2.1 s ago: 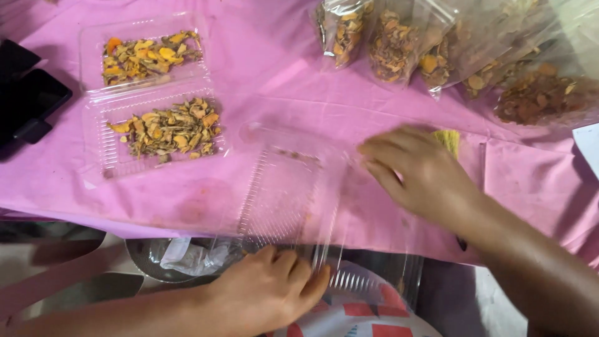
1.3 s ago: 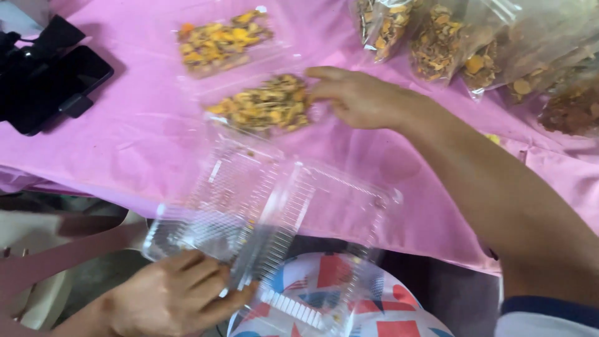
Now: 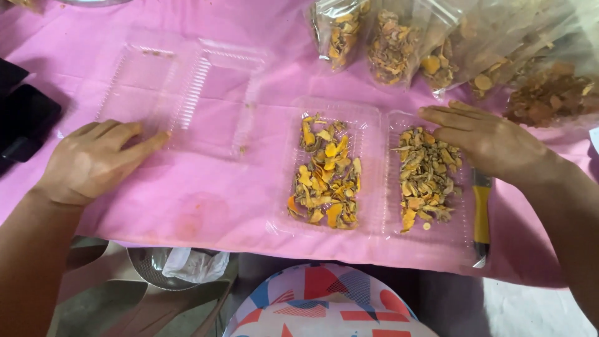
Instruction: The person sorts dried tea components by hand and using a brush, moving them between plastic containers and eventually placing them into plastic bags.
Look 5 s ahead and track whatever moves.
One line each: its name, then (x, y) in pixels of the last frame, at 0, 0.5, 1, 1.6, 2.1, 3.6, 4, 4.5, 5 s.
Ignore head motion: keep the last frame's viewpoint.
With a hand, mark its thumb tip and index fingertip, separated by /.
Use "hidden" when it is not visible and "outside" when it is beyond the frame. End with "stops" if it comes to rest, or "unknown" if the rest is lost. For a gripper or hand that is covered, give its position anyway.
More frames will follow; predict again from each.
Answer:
empty clear plastic clamshell container: (180, 95) (159, 79) stops
clear clamshell container of dried slices: (382, 176) (382, 173) (384, 167) (393, 167) (396, 170) (418, 166) stops
yellow paintbrush with black tip: (481, 206) (481, 206) (481, 206) (517, 221) (487, 183) (367, 110) (418, 162) (384, 142) (400, 170)
left hand: (148, 149)/(163, 136) (227, 175)/(217, 180) (330, 242)/(345, 232) (369, 246)/(390, 234) (292, 171)/(295, 139) (315, 169)/(329, 129) stops
right hand: (480, 138)/(424, 128) (513, 160)/(490, 151) (494, 231)/(483, 212) (552, 260)/(507, 229) (506, 216)/(466, 159) (360, 122)/(349, 123) (421, 175)/(398, 163) (382, 152)/(358, 141) (393, 183)/(375, 172)

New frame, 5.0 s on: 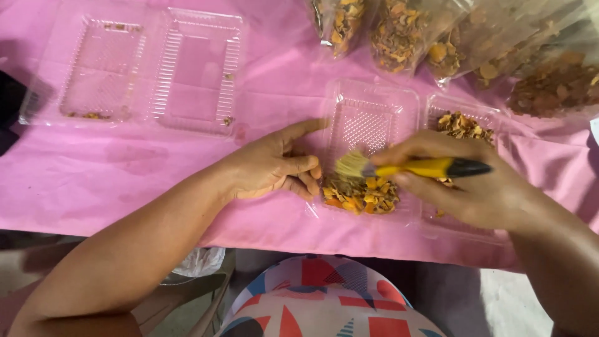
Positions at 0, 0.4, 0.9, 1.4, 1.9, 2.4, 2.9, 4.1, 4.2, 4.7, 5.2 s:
yellow paintbrush with black tip: (410, 168) (448, 165) (495, 177) (511, 188) (510, 184) (483, 196) (518, 189) (519, 178) (513, 176) (505, 189) (475, 208)
yellow dried root pieces: hidden hidden hidden hidden (402, 173) (397, 142) (389, 148) (351, 122) stops
left hand: (314, 162)/(325, 124) (315, 162)/(326, 123) (314, 158)/(318, 120) (356, 204)/(378, 201) (359, 189)/(367, 198) (373, 145)/(377, 157) (370, 144)/(376, 146) (365, 163)/(354, 168) (340, 191)/(344, 193) (334, 177)/(343, 189) (372, 163)/(374, 164)
right hand: (400, 180)/(380, 168) (431, 168)/(422, 159) (472, 173)/(467, 158) (497, 186)/(493, 169) (502, 184)/(500, 169) (469, 191)/(466, 179) (524, 184)/(512, 178) (529, 178)/(517, 163) (520, 176)/(512, 164) (490, 184)/(488, 172) (470, 206)/(465, 197)

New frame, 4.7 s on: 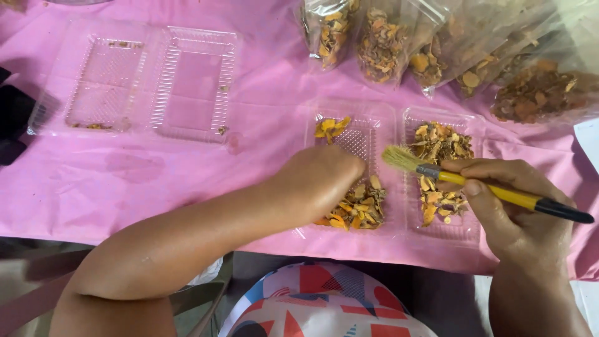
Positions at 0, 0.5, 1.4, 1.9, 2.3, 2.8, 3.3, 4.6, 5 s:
yellow paintbrush with black tip: (482, 187) (452, 205) (482, 207) (481, 209) (483, 206) (476, 205) (471, 189) (467, 199) (477, 208)
thin brown dried root strip: hidden hidden hidden hidden hidden (355, 176) (348, 158) hidden hidden
left hand: (323, 179)/(331, 191) (357, 165)/(359, 166) (332, 120)/(359, 104) (332, 202)/(338, 210) (332, 195)/(341, 200) (357, 166)/(356, 151) (345, 142)/(353, 138) (306, 216)/(322, 227) (324, 189)/(340, 197)
right hand: (468, 183)/(465, 171) (448, 204)/(444, 195) (474, 203)/(472, 190) (471, 204)/(470, 191) (475, 201)/(474, 190) (469, 199)/(463, 190) (483, 185)/(471, 175) (457, 195)/(458, 185) (486, 209)/(482, 196)

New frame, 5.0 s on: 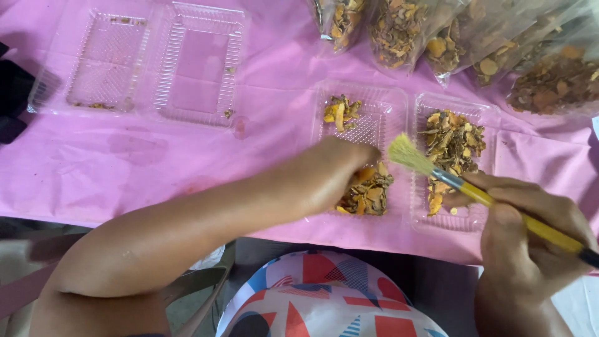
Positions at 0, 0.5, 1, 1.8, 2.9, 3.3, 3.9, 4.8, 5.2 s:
yellow paintbrush with black tip: (491, 201) (492, 199) (471, 204) (484, 194) (482, 176) (473, 176) (461, 205) (493, 201) (485, 197)
bright orange dried slice: (365, 173) (373, 161) (372, 139) (375, 147) (363, 128) (359, 121) stops
left hand: (332, 178)/(349, 187) (355, 176)/(376, 143) (361, 161)/(372, 120) (363, 165)/(380, 104) (344, 141)/(353, 136) (336, 181)/(336, 191) (355, 168)/(368, 151) (352, 139)/(341, 162) (335, 203)/(337, 203)
right hand: (501, 203)/(497, 189) (515, 193)/(507, 181) (475, 196)/(463, 196) (493, 180)/(483, 186) (481, 168)/(472, 163) (470, 166)/(465, 162) (455, 199)/(446, 188) (487, 189)/(481, 187) (480, 188)/(474, 181)

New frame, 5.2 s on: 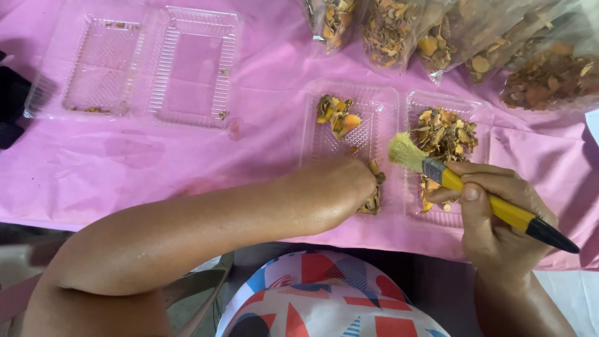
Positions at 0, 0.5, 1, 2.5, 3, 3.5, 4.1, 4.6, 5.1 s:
yellow paintbrush with black tip: (477, 194) (481, 199) (476, 212) (500, 188) (477, 226) (498, 197) (476, 181) (481, 186) (481, 187)
tan dried root slice: hidden hidden hidden hidden hidden (366, 169) (369, 128) hidden hidden
left hand: (331, 203)/(333, 202) (344, 183)/(346, 163) (360, 161)/(368, 137) (359, 208)/(348, 208) (364, 178)/(364, 187) (358, 172)/(367, 163) (363, 131)/(363, 125) (329, 110)/(338, 129) (340, 198)/(342, 212)
right hand: (473, 185)/(466, 178) (479, 188)/(475, 184) (481, 204)/(465, 194) (511, 182)/(508, 173) (480, 224)/(479, 224) (538, 207)/(585, 223) (485, 174)/(478, 172) stops

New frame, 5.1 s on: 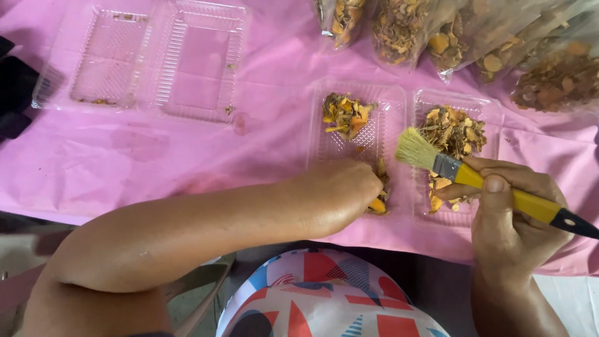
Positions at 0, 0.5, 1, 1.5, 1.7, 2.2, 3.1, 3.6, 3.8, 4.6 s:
yellow paintbrush with black tip: (491, 188) (496, 193) (476, 230) (477, 202) (490, 208) (471, 199) (468, 214) (489, 210) (487, 205) (467, 193)
yellow dried root pieces: hidden hidden (376, 167) (369, 169) (370, 170) (367, 157) (368, 145) (361, 83) hidden hidden
left hand: (345, 196)/(346, 210) (358, 174)/(359, 184) (365, 180)/(371, 167) (357, 181)/(369, 171) (358, 185)/(369, 176) (358, 171)/(365, 165) (364, 162)/(365, 160) (339, 91)/(370, 82) (326, 110)/(338, 120) (361, 185)/(371, 190)
right hand: (496, 175)/(490, 173) (508, 181)/(497, 177) (471, 220)/(462, 217) (481, 193)/(471, 191) (504, 201)/(493, 199) (473, 191)/(467, 186) (474, 209)/(461, 198) (495, 199)/(488, 194) (490, 196)/(483, 189) (464, 185)/(461, 178)

